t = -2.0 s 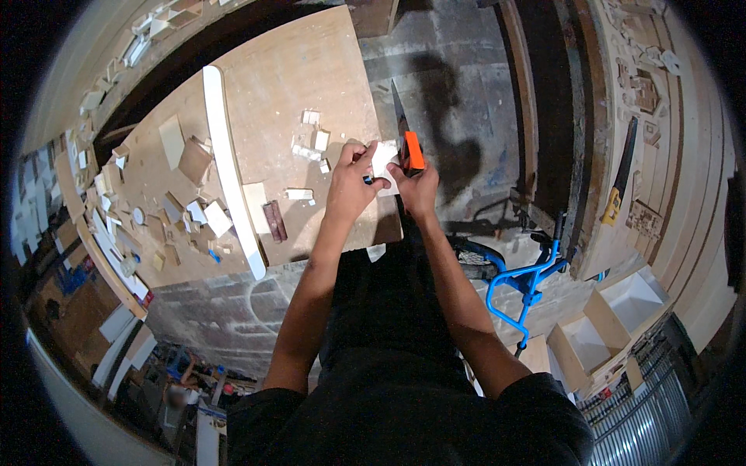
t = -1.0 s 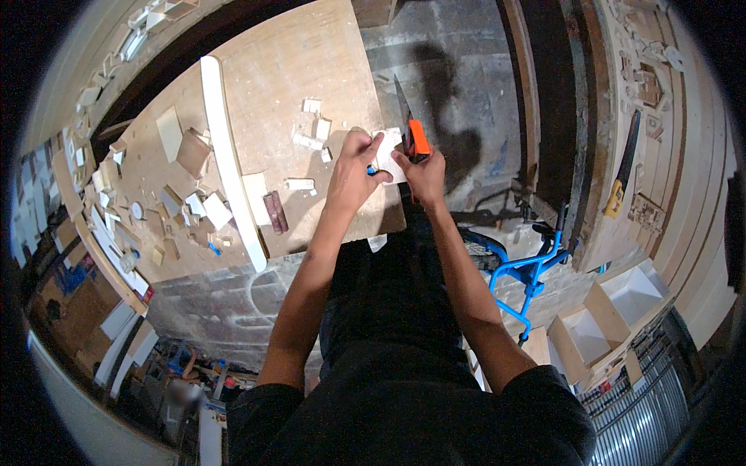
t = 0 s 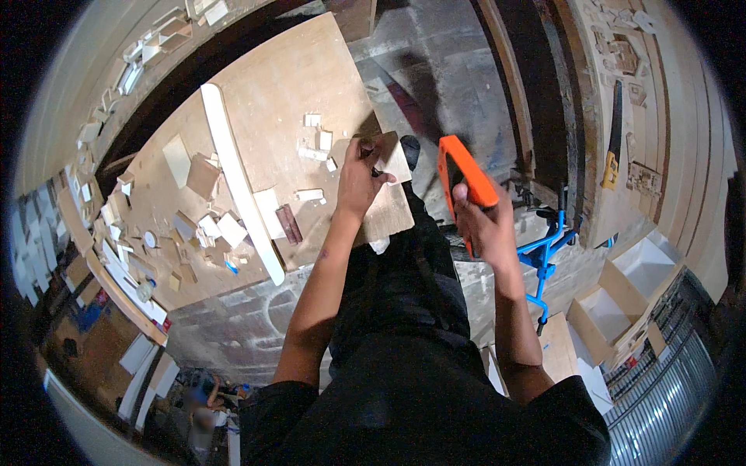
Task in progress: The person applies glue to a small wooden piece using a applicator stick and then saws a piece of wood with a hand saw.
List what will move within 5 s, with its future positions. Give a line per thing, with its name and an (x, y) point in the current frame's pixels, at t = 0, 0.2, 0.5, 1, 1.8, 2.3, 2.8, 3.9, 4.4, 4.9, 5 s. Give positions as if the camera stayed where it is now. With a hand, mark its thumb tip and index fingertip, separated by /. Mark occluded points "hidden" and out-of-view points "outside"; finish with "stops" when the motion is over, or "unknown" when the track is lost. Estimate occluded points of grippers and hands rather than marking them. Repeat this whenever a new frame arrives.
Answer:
hand saw with orange handle: (445, 151) (423, 167) (414, 176) (406, 173) (401, 172) (396, 168) (394, 162) (398, 179) (390, 176) (402, 183) (400, 169)
left hand: (395, 180)/(380, 140) (397, 183)/(383, 142) (396, 175)/(380, 141) (396, 178)/(383, 147) (396, 179)/(385, 146) (396, 180)/(384, 147) (389, 174)/(384, 147) (384, 158)/(383, 142) (390, 156)/(389, 144) (392, 161)/(389, 149) (390, 164)/(388, 152)
right hand: (455, 187)/(459, 195) (431, 216)/(440, 223) (422, 225)/(432, 231) (411, 224)/(421, 227) (406, 222)/(416, 227) (400, 213)/(408, 214) (396, 210)/(403, 216) (396, 227)/(413, 243) (388, 222)/(406, 239) (403, 224)/(414, 236) (406, 219)/(413, 228)

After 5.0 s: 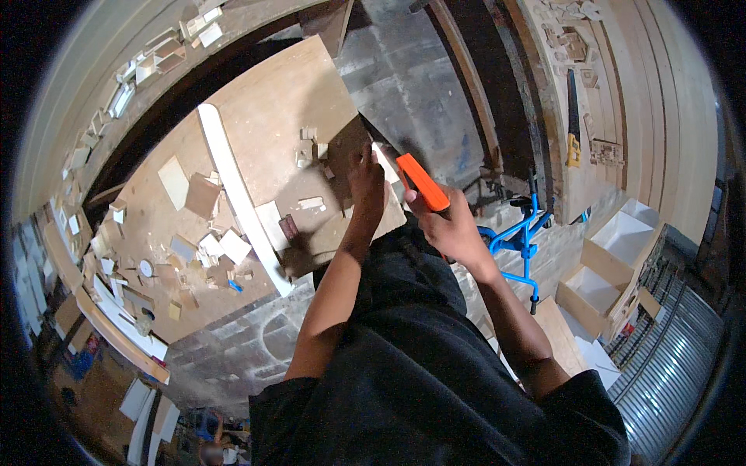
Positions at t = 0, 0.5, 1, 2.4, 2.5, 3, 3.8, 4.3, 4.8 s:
hand saw with orange handle: (402, 162) (399, 167) (410, 176) (402, 167) (401, 167) (401, 167) (408, 181) stops
left hand: (378, 170)/(374, 159) (376, 171)/(373, 156) (376, 158)/(371, 146) (385, 180)/(369, 148) (386, 180)/(370, 148) (388, 181)/(371, 147) (392, 180)/(373, 148) (388, 182)/(373, 150) (384, 179)/(371, 148)
right hand: (413, 202)/(419, 210) (407, 203)/(416, 214) (415, 213)/(429, 231) (406, 202)/(421, 225) (406, 202)/(421, 224) (409, 199)/(422, 224) (413, 215)/(427, 237) stops

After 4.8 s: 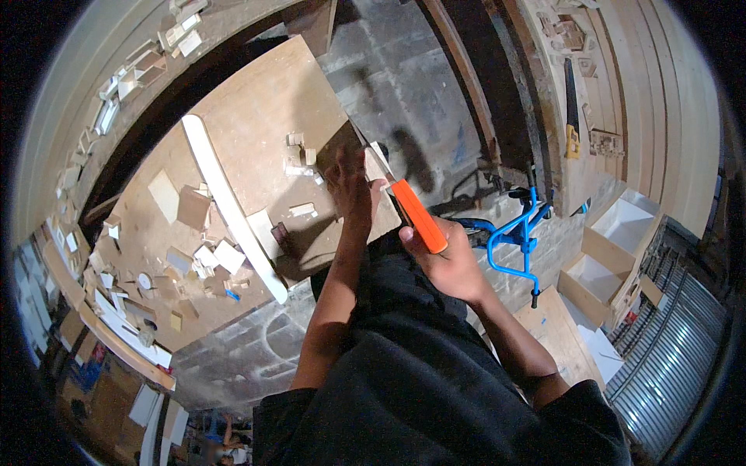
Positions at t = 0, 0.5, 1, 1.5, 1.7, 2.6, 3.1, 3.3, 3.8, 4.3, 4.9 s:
hand saw with orange handle: (397, 189) (410, 162) (399, 189) (397, 191) (405, 197) (404, 195) (420, 162) (412, 199) (407, 199) (411, 195) (402, 175)
right hand: (402, 229)/(418, 242) (424, 174)/(439, 205) (404, 234)/(420, 244) (404, 233)/(422, 251) (409, 237)/(426, 252) (406, 236)/(417, 237) (411, 178)/(415, 196) (416, 240)/(425, 242) (413, 241)/(430, 257) (418, 240)/(435, 245) (412, 205)/(420, 226)

